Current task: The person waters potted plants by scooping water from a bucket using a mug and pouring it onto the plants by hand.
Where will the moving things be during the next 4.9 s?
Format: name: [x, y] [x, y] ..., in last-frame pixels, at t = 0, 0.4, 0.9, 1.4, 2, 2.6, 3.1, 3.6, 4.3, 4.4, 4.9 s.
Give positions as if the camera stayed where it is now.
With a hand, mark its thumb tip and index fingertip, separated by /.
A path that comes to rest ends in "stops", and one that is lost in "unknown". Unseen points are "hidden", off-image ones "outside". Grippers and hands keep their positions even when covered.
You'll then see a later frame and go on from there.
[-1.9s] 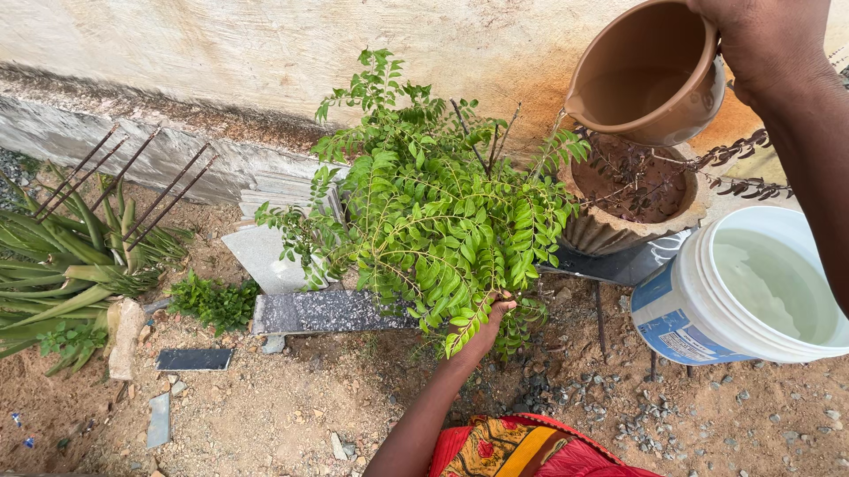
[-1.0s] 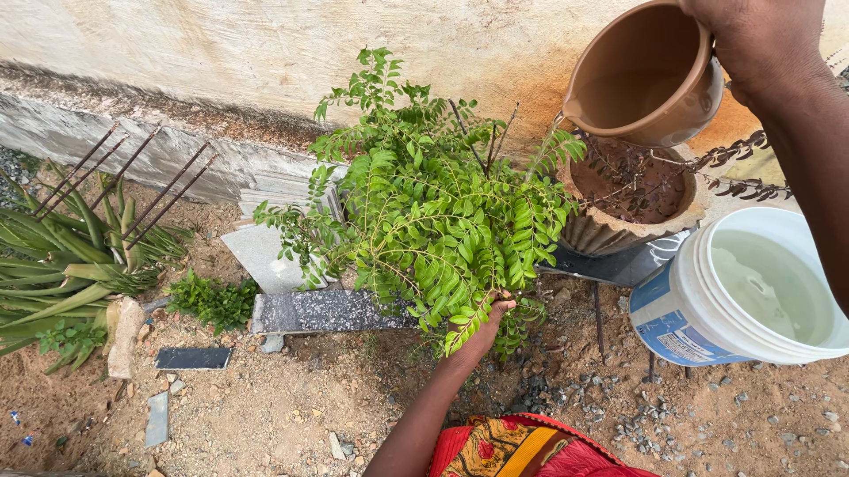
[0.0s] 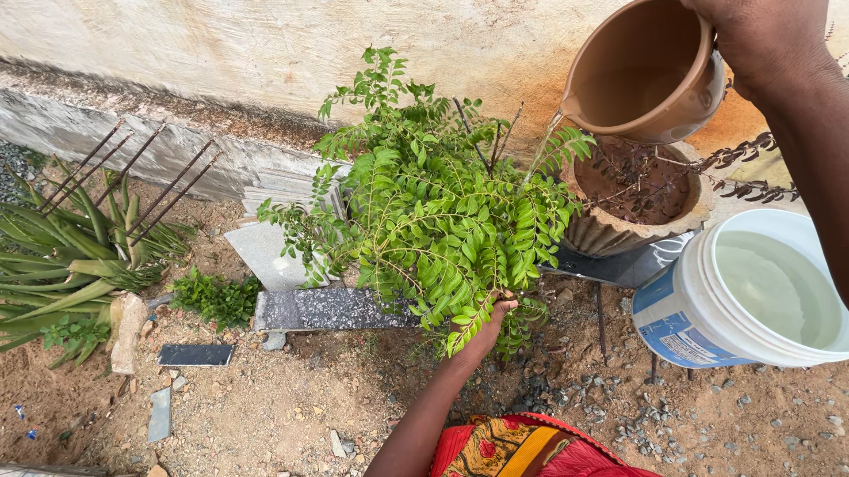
brown plastic mug: [643, 70] [634, 67] [624, 70] [624, 85] [625, 93] [619, 93] [621, 94] [637, 89] [651, 94] stops
left hand: [513, 304]/[510, 299] [514, 300]/[510, 296] [516, 300]/[508, 293] [484, 291]/[493, 281] [489, 293]/[502, 284] [491, 294]/[503, 284] [495, 298]/[506, 290] [484, 293]/[496, 284] [500, 306]/[505, 293] [497, 304]/[502, 291] [479, 293]/[491, 285]
right hand: [698, 6]/[697, 4] outside [670, 1]/outside [676, 22]/[678, 24] [664, 34]/[663, 34] [665, 27]/[661, 25] [667, 32]/[668, 28] [684, 24]/[687, 26] [694, 25]/[698, 28] [697, 27]/[700, 28] [690, 32]/[697, 32]

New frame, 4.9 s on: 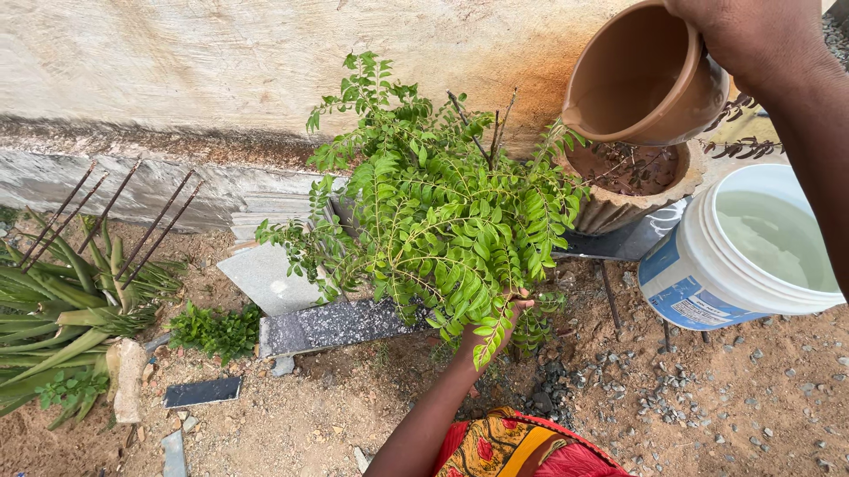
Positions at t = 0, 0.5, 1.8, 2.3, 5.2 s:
brown plastic mug: [645, 74] [647, 72] [621, 59] [617, 60] [664, 32]
left hand: [493, 292]/[504, 283] [520, 298]/[520, 288] [537, 302]/[516, 288] [528, 288]/[509, 280] [533, 288]/[515, 280]
right hand: [683, 4]/[688, 3] [680, 7]/[684, 4] outside outside outside

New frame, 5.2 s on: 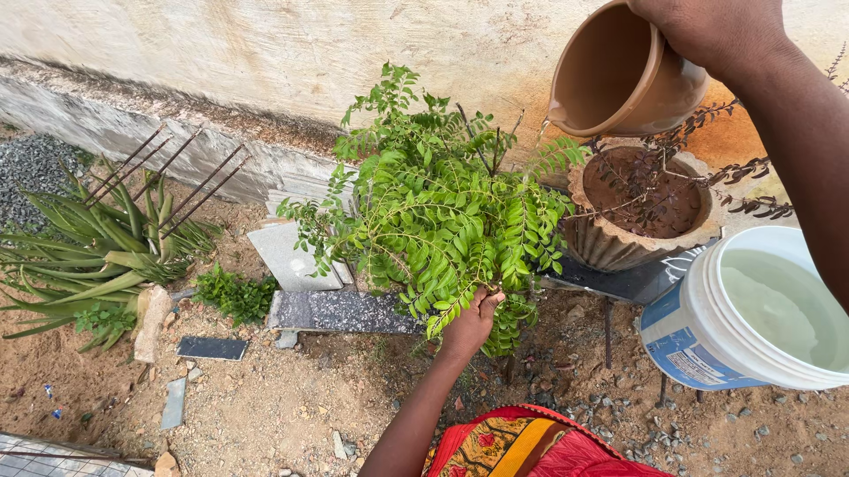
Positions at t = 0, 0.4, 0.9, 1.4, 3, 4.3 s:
brown plastic mug: [626, 70] [620, 72] [610, 71] [599, 70] [586, 74] [596, 72]
right hand: [637, 2]/outside [630, 3]/[645, 3] [617, 1]/outside [606, 2]/[621, 3] [583, 4]/[604, 3] outside/[614, 7]

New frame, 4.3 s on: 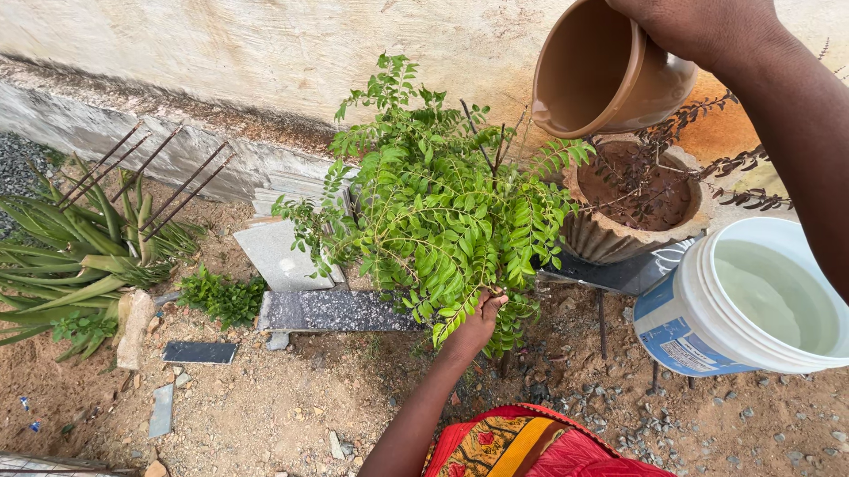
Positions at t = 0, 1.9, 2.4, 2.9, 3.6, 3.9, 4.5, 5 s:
brown plastic mug: [613, 69] hidden hidden hidden [647, 81] stops
left hand: [500, 301]/[493, 290] [479, 325]/[485, 295] [486, 325]/[476, 292] [503, 313]/[497, 303] [506, 314]/[499, 303] [507, 314]/[500, 306] [509, 322]/[493, 299] [506, 308]/[501, 299]

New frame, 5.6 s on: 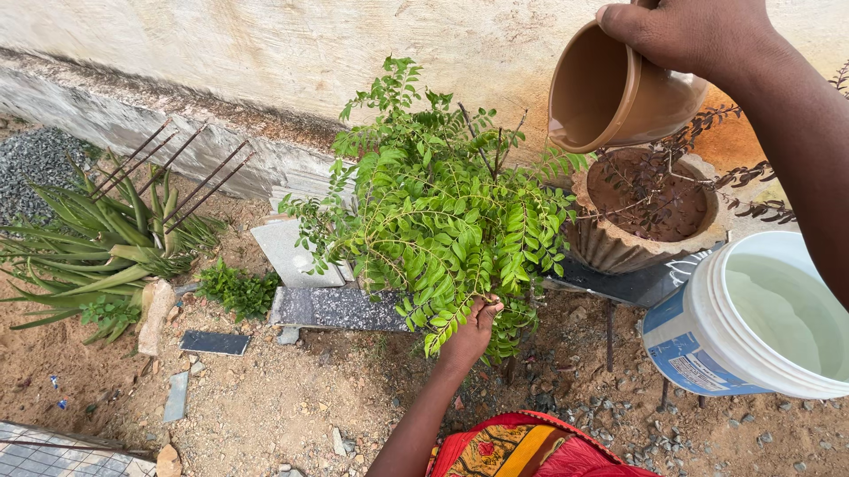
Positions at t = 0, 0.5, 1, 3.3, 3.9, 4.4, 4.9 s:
brown plastic mug: [625, 86] [613, 93] [595, 104] hidden [835, 246] [790, 317] [759, 320]
left hand: [493, 306]/[490, 299] [494, 307]/[493, 302] [494, 309]/[494, 305] [498, 315]/[492, 302] [495, 315]/[493, 308] [477, 316]/[476, 313] [477, 318]/[476, 313]
right hand: [605, 23]/[633, 19] [593, 31]/[621, 26] [569, 43]/[607, 55] unknown

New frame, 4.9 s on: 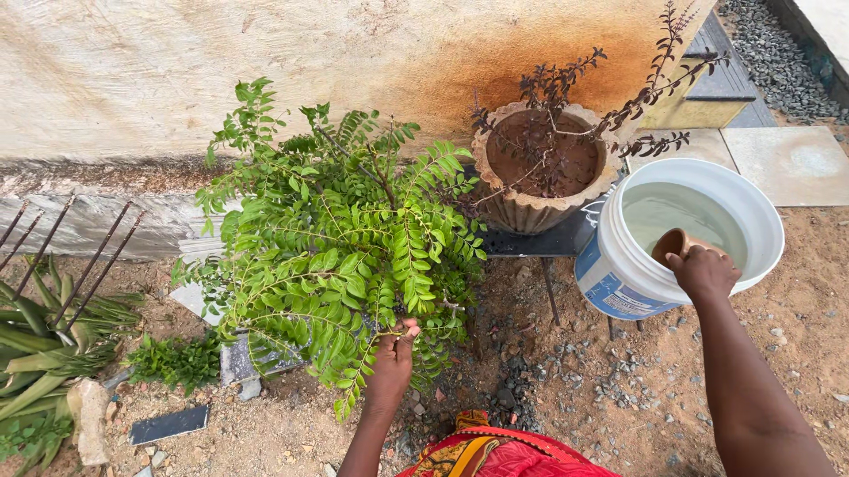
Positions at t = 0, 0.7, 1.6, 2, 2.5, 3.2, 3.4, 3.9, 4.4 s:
brown plastic mug: [677, 249] [676, 250] [711, 237] [704, 255] [707, 236] [698, 254] [660, 253] [632, 275] [635, 276]
left hand: [414, 333]/[414, 326] [414, 334]/[413, 327] [416, 332]/[417, 326] [417, 334]/[417, 328] [422, 331]/[420, 326] [441, 324]/[437, 317] [434, 326]/[424, 325] [429, 331]/[431, 325] [426, 329]/[428, 325]
right hand: [663, 252]/[683, 255] [675, 242]/[694, 257] [746, 225]/[739, 236] [746, 258]/[744, 264] [759, 246]/[755, 255] [767, 257]/[742, 247] [735, 253]/[722, 241] [702, 260]/[694, 277] [704, 260]/[700, 282]

